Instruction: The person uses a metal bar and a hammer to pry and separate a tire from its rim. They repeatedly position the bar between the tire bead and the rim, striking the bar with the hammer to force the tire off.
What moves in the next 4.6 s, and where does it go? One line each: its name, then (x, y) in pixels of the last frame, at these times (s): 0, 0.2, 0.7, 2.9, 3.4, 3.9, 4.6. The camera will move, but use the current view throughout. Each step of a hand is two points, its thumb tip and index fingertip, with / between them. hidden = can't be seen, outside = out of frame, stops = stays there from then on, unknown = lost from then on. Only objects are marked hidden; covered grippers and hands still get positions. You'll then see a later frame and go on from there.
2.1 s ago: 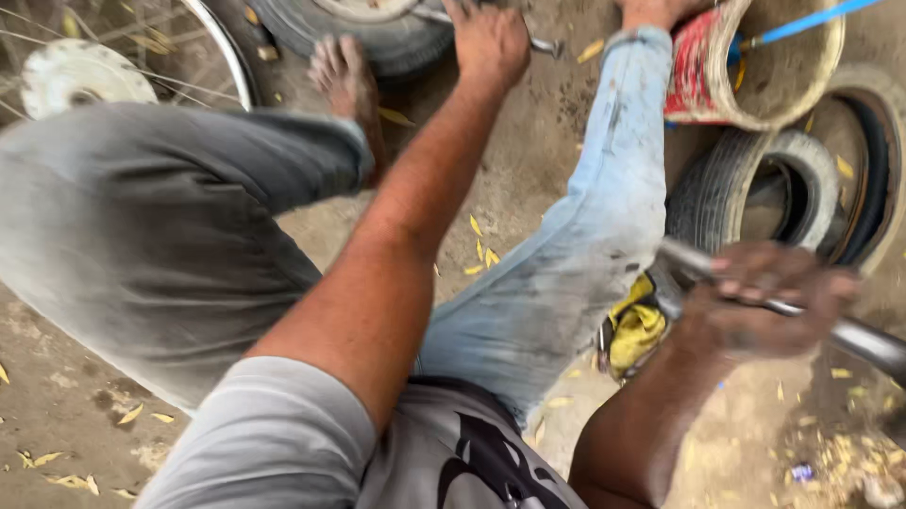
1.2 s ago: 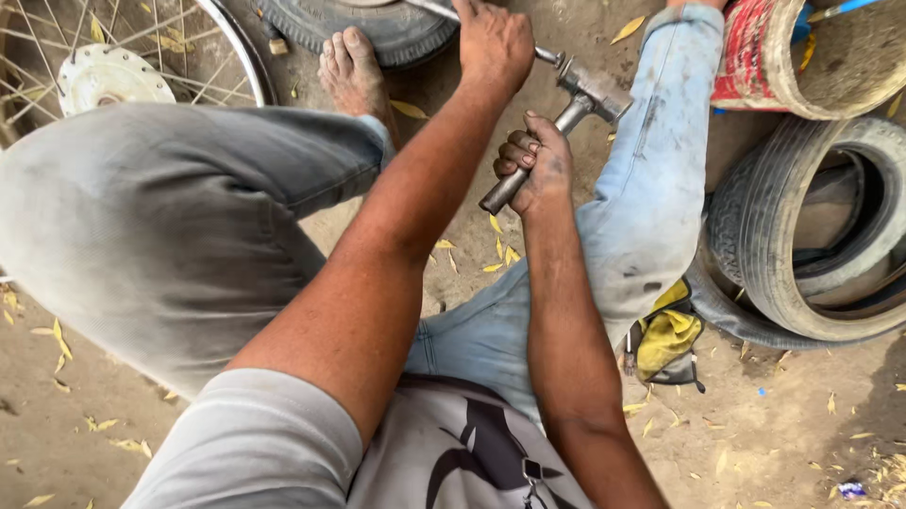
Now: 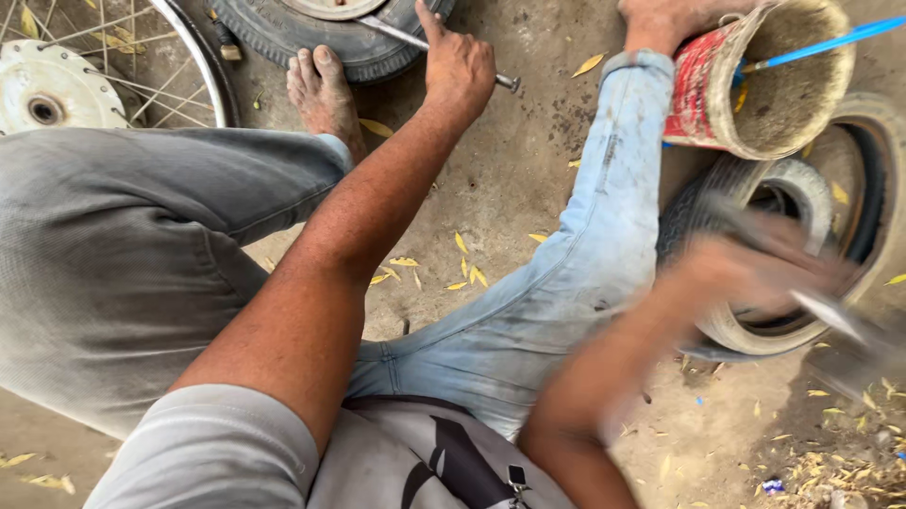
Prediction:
steel hammer: (818, 304) (512, 168) (481, 159) (646, 233) (600, 151) (689, 202) (829, 283)
metal pry bar: (439, 51) (413, 53) (396, 59) (420, 61) (425, 70) (482, 38) (440, 42)
small gray tire on white steel rim: (333, 11) (333, 11) (333, 11) (333, 11) (370, 5) outside outside
left hand: (471, 60)/(460, 62) (458, 69)/(445, 76) (449, 89)/(439, 76) (456, 94)/(462, 92) (389, 66)/outside (519, 63)/(508, 51) (478, 70)/(477, 74)
right hand: (787, 204)/(758, 224) (503, 153)/(507, 173) (489, 167)/(491, 178) (646, 214)/(622, 208) (575, 149)/(571, 159) (865, 319)/(851, 327) outside/(876, 305)

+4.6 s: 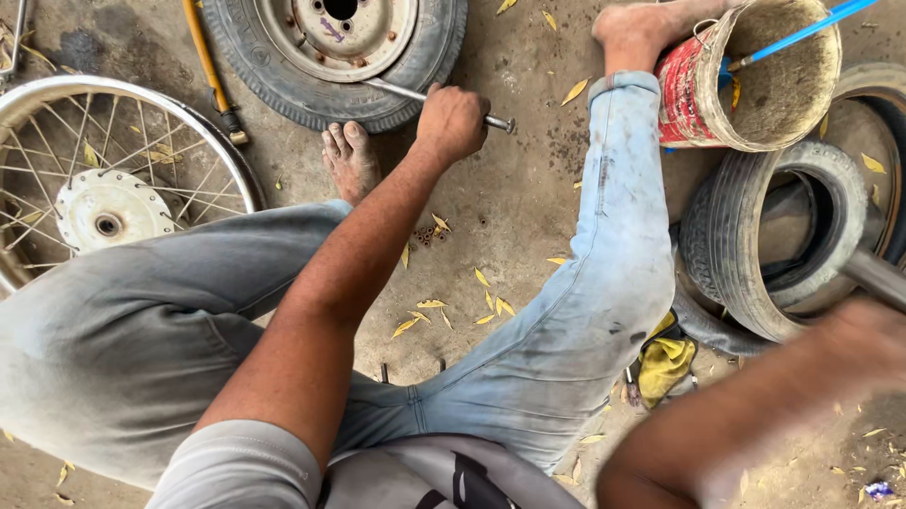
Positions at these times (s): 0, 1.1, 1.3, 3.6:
steel hammer: (878, 277) (841, 304) (433, 209) (765, 238)
metal pry bar: (439, 103) (453, 103) (429, 101) (469, 108)
left hand: (477, 121)/(477, 124) (498, 117)/(487, 115) (464, 116)/(455, 114) (487, 112)/(486, 111)
right hand: outside (903, 309)/(898, 297) (426, 191)/(430, 187) (679, 192)/(672, 207)

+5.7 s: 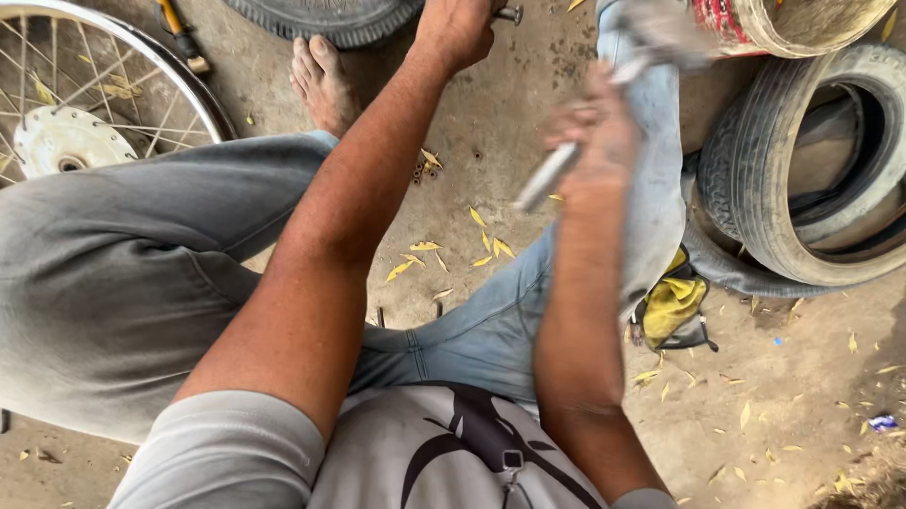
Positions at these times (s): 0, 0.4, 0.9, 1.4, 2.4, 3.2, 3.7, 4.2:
steel hammer: (617, 82) (588, 133) (621, 94) (578, 109) (511, 133) (669, 174) (801, 208) (570, 107)
metal pry bar: hidden (443, 14) (402, 17) outside (406, 29) outside outside (426, 20)
small gray tire on white steel rim: (328, 7) (328, 7) outside outside stops
right hand: (625, 92)/(624, 106) (583, 97)/(583, 115) (604, 109)/(603, 112) outside (498, 125)/(503, 140) outside (849, 151)/(835, 163) (562, 102)/(565, 113)

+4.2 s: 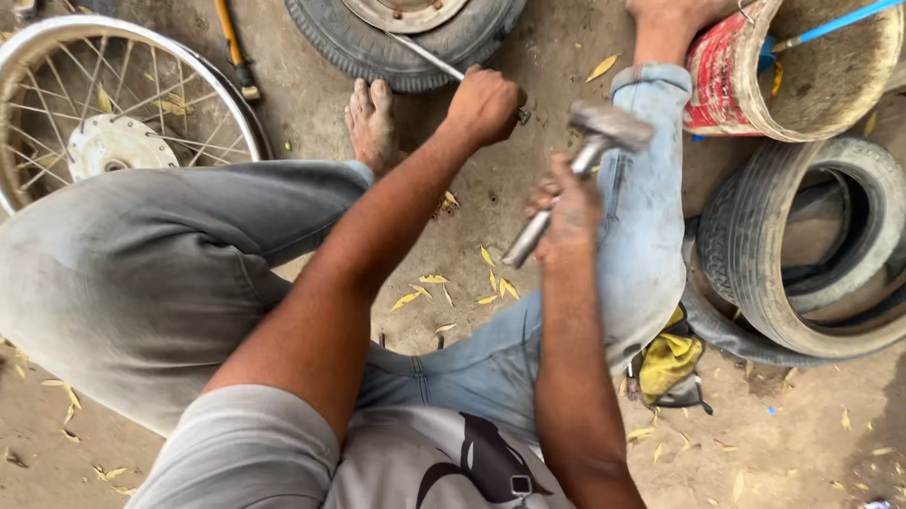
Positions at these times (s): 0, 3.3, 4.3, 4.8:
steel hammer: (583, 163) hidden (552, 172) (610, 181)
metal pry bar: (457, 75) (515, 68) (432, 94) (432, 94)
left hand: (509, 110)/(510, 113) (566, 86)/(556, 83) (414, 80)/(451, 38) (475, 94)/(427, 26)
right hand: (577, 157)/(579, 168) outside/(891, 313) (543, 169)/(542, 187) (602, 186)/(598, 199)

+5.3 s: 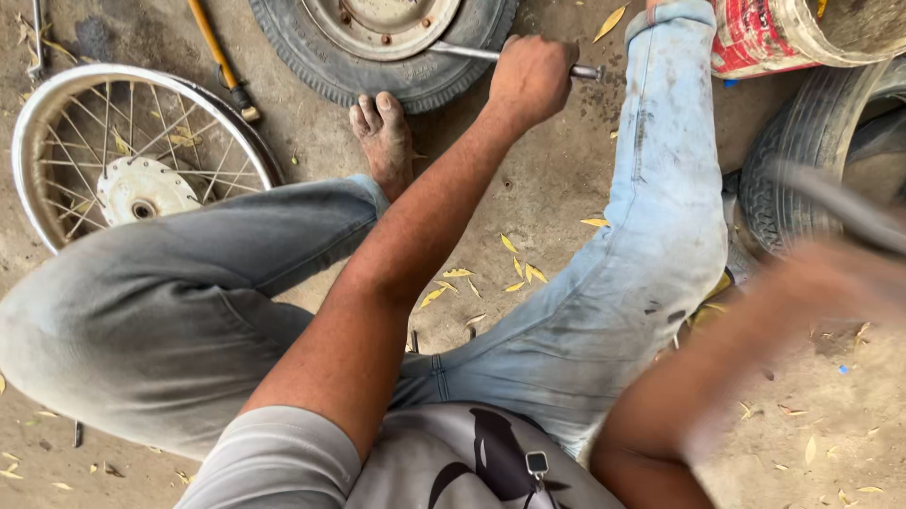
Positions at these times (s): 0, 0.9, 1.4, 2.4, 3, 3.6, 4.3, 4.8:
steel hammer: (856, 209) (554, 165) (657, 153) outside outside (512, 125) (606, 125) (732, 357)
metal pry bar: (515, 59) (411, 102) (510, 80) (468, 79) (456, 86) (426, 102) (515, 95) (470, 96)
small gray tire on white steel rim: (382, 17) (382, 17) (382, 17) (382, 17) (382, 17) (390, 1) (366, 58) (366, 58)
left hand: (553, 69)/(557, 73) (449, 165)/(439, 162) (558, 131)/(545, 129) (528, 65)/(497, 84) (500, 64)/(471, 87) (403, 85)/(401, 3) (503, 94)/(498, 42) (505, 74)/(475, 100)
right hand: (806, 165)/(798, 178) (543, 161)/(548, 171) (656, 131)/(650, 151) outside (854, 367)/(825, 323) (497, 127)/(488, 121) (573, 109)/(576, 119) (611, 266)/(626, 265)

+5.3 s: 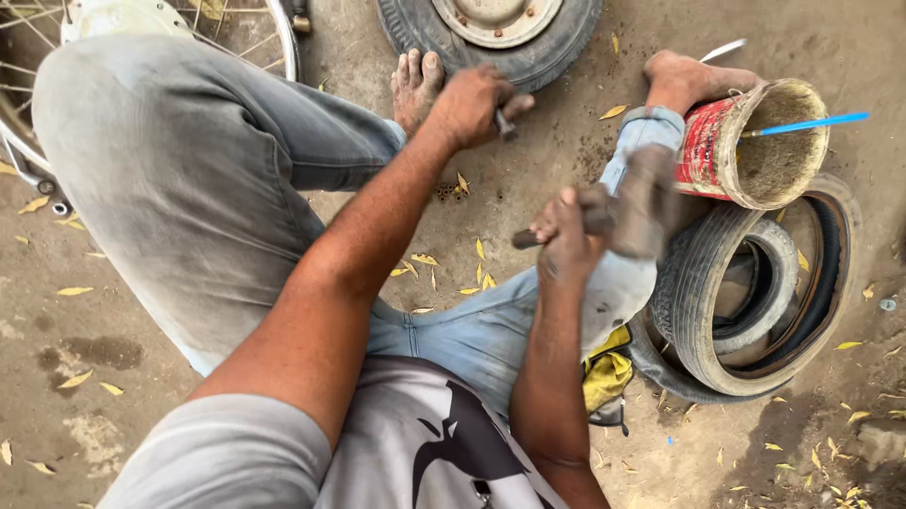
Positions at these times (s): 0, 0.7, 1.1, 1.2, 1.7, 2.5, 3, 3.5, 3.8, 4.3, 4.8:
steel hammer: (616, 216) (572, 246) (543, 182) (610, 213) (595, 197) (572, 190) (578, 149) (594, 171) (620, 192) (644, 202) (674, 235)
metal pry bar: (495, 113) (462, 103) (502, 91) (568, 110) (569, 100) (516, 103) (514, 101) (581, 142) (543, 150) (561, 146) (620, 178)
small gray tire on white steel rim: (491, 14) (491, 14) (491, 14) (491, 14) (491, 14) (491, 14) (507, 42) (523, 71) stops
left hand: (531, 99)/(498, 109) (505, 92)/(478, 92) (536, 135)/(525, 134) (587, 120)/(572, 120) (588, 92)/(566, 97) (545, 107)/(525, 101) unknown
right hand: (566, 204)/(572, 215) (520, 192)/(528, 203) (515, 190)/(525, 188) (567, 195)/(578, 206) (566, 186)/(569, 201) (531, 161)/(543, 157) (546, 147)/(547, 151) (563, 157)/(573, 162) (591, 184)/(595, 185) (685, 241)/(627, 206) (712, 305)/(658, 255)

